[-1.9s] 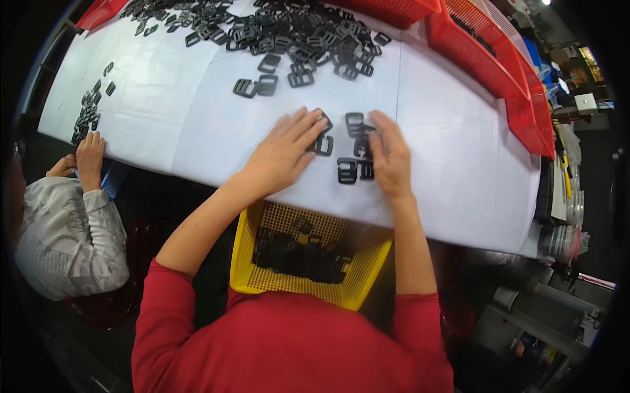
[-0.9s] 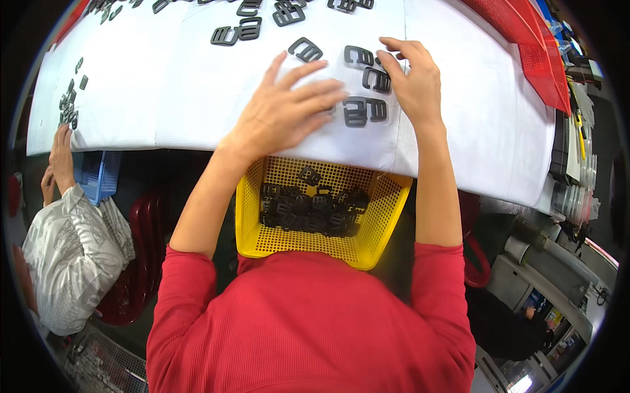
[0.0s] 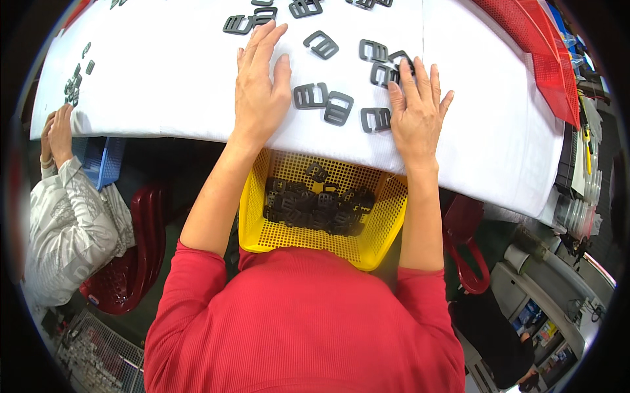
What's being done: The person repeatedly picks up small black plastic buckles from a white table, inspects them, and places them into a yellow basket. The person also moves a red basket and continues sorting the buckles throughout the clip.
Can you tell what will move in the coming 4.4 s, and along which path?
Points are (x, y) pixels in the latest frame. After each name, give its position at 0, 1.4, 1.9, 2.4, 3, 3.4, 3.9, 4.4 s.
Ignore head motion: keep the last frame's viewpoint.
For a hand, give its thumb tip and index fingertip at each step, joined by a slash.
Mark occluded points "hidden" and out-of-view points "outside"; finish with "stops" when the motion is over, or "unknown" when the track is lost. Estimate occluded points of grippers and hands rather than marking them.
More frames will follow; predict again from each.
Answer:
black plastic buckle: hidden hidden hidden hidden (378, 65) (383, 123) (376, 132) (376, 132)
black plastic buckle: hidden hidden hidden hidden (348, 71) (320, 112) stops
left hand: (284, 58)/(285, 28) (361, 111)/(371, 80) (356, 104)/(364, 70) (357, 56)/(359, 34) (344, 63)/(344, 58) (316, 103)/(314, 89) (324, 84)/(331, 64) (381, 83)/(391, 68)
right hand: (388, 86)/(400, 65) outside (391, 28)/(378, 21) (385, 60)/(380, 44) (380, 68)/(383, 63) (389, 121)/(387, 116) (399, 93)/(395, 81) (423, 71)/(424, 59)

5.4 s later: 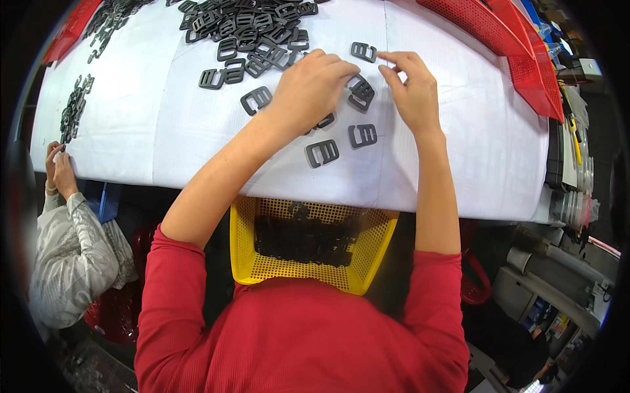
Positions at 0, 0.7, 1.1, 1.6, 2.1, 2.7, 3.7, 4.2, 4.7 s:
black plastic buckle: (360, 96) (360, 96) (360, 96) (353, 111) (332, 121) hidden hidden hidden hidden
black plastic buckle: hidden (298, 121) (293, 132) (294, 133) (294, 133) (287, 140) hidden hidden hidden
left hand: (346, 78)/(354, 72) (258, 109)/(273, 89) (264, 143)/(286, 119) (238, 165)/(236, 118) (265, 154)/(272, 131) (303, 159)/(314, 101) (269, 114)/(273, 87) (245, 146)/(246, 118) (250, 154)/(260, 127)
right hand: (378, 69)/(378, 56) (372, 112)/(380, 96) (362, 144)/(367, 129) (368, 143)/(365, 123) (331, 137)/(327, 108) (349, 118)/(335, 99) (288, 96)/(286, 78) (304, 123)/(298, 113) (293, 123)/(293, 119)

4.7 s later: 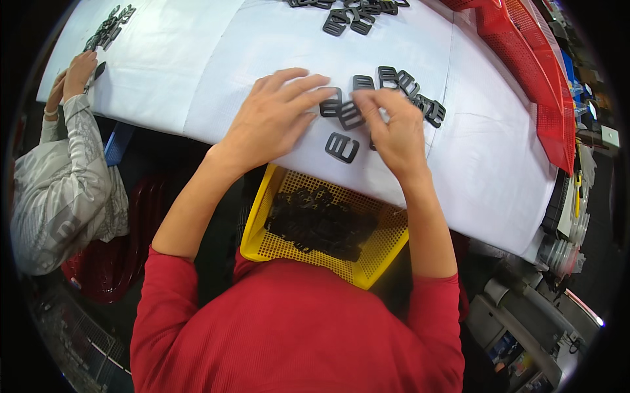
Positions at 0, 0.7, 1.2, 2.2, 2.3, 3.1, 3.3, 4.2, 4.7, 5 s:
black plastic buckle: (351, 114) (371, 150) (371, 150) (371, 150) (371, 150) (331, 163) (331, 178) (338, 182) (335, 181) (343, 187)
black plastic buckle: hidden (402, 137) (391, 151) stops
left hand: (305, 115)/(328, 91) (348, 142)/(366, 127) (387, 123)/(398, 113) (307, 70)/(315, 49) (289, 74)/(299, 57) (327, 145)/(328, 154) (330, 156)/(328, 169) (336, 165)/(334, 173) (334, 161)/(334, 169) (342, 163)/(341, 175)
right hand: (363, 98)/(362, 95) (412, 89)/(410, 76) (390, 162)/(394, 154) (365, 169)/(375, 148) (367, 169)/(378, 149) (347, 184)/(363, 153) (354, 186)/(350, 153) (385, 191)/(385, 184) (408, 246)/(420, 230) (368, 190)/(362, 173)

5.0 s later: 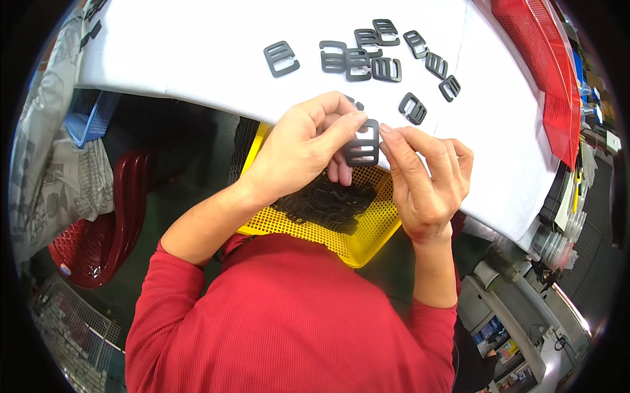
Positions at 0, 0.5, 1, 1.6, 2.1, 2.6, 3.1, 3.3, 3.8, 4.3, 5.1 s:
black plastic buckle: (361, 142) (365, 146) (373, 149) (371, 148) (370, 146) hidden hidden hidden hidden hidden hidden
black plastic buckle: (357, 65) (357, 65) (357, 65) (357, 65) (357, 65) (357, 65) (376, 87) (353, 88) stops
black plastic buckle: (386, 70) (386, 70) (386, 70) (386, 70) (386, 70) (386, 70) (373, 66) (366, 67) stops
left hand: (361, 114)/(358, 130) (367, 121)/(361, 133) (369, 135)/(364, 136) (367, 137)/(363, 137) (366, 147)/(365, 140) (323, 67)/(336, 42) (310, 99)/(311, 26) (296, 103)/(303, 19) (286, 92)/(302, 32) (309, 88)/(331, 66) (306, 80)/(332, 50)
right hand: (389, 149)/(386, 126) (394, 153)/(395, 138) (386, 130)/(375, 142) (387, 141)/(381, 133) (383, 146)/(374, 145) (361, 100)/(370, 75) (366, 97)/(381, 60) (379, 63)/(379, 32) (363, 108)/(358, 80) (342, 97)/(348, 68) (360, 104)/(366, 78)

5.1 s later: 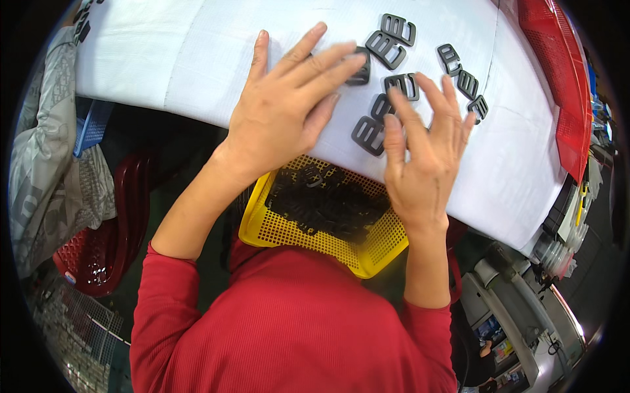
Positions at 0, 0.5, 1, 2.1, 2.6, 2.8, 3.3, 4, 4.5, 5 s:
black plastic buckle: (370, 136) (370, 136) (370, 136) (370, 136) (370, 136) (359, 146) hidden hidden hidden hidden
black plastic buckle: (302, 68) (306, 72) (306, 72) (349, 55) (339, 68) hidden hidden hidden hidden hidden
black plastic buckle: (468, 84) (468, 84) (468, 84) (441, 88) (427, 96) hidden hidden hidden hidden hidden
left hand: (326, 90)/(360, 59) (227, 75)/(226, 29) (296, 111)/(311, 27) (376, 78)/(394, 15) (380, 35)/(392, 7) (395, 92)/(414, 49) (342, 36)/(360, 10) (395, 7)/outside (344, 88)/(361, 49) (348, 104)/(366, 67)
right hand: (384, 122)/(393, 94) (381, 141)/(396, 109) (439, 147)/(455, 119) (440, 99)/(457, 82) (443, 87)/(464, 64) (404, 82)/(424, 53) (409, 156)/(419, 129) (408, 56)/(430, 21) (372, 82)/(383, 47) (387, 110)/(398, 99)

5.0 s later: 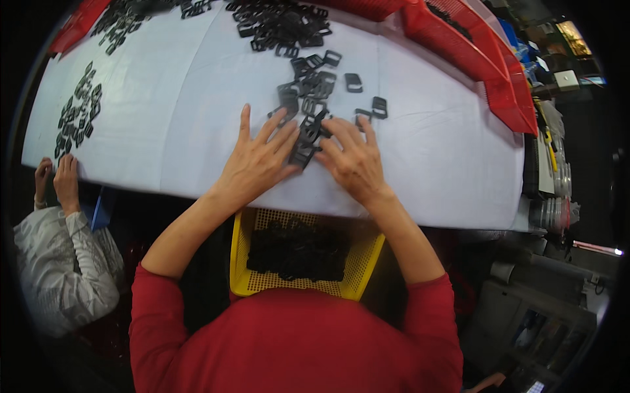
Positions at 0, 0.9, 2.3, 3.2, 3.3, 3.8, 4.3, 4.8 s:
black plastic buckle: hidden hidden hidden (297, 100) (293, 101) (275, 107) stops
left hand: (290, 163)/(292, 132) (293, 166)/(299, 145) (269, 139)/(264, 137) (292, 108)/(296, 91) (288, 109)/(294, 94) (280, 131)/(286, 122) (305, 210)/(318, 191) (281, 186)/(293, 168)
right hand: (319, 157)/(322, 145) (357, 131)/(352, 121) (334, 134)/(330, 127) (327, 108)/(323, 93) (331, 108)/(323, 94) (326, 151)/(324, 132) (343, 188)/(340, 173) (354, 186)/(360, 164)

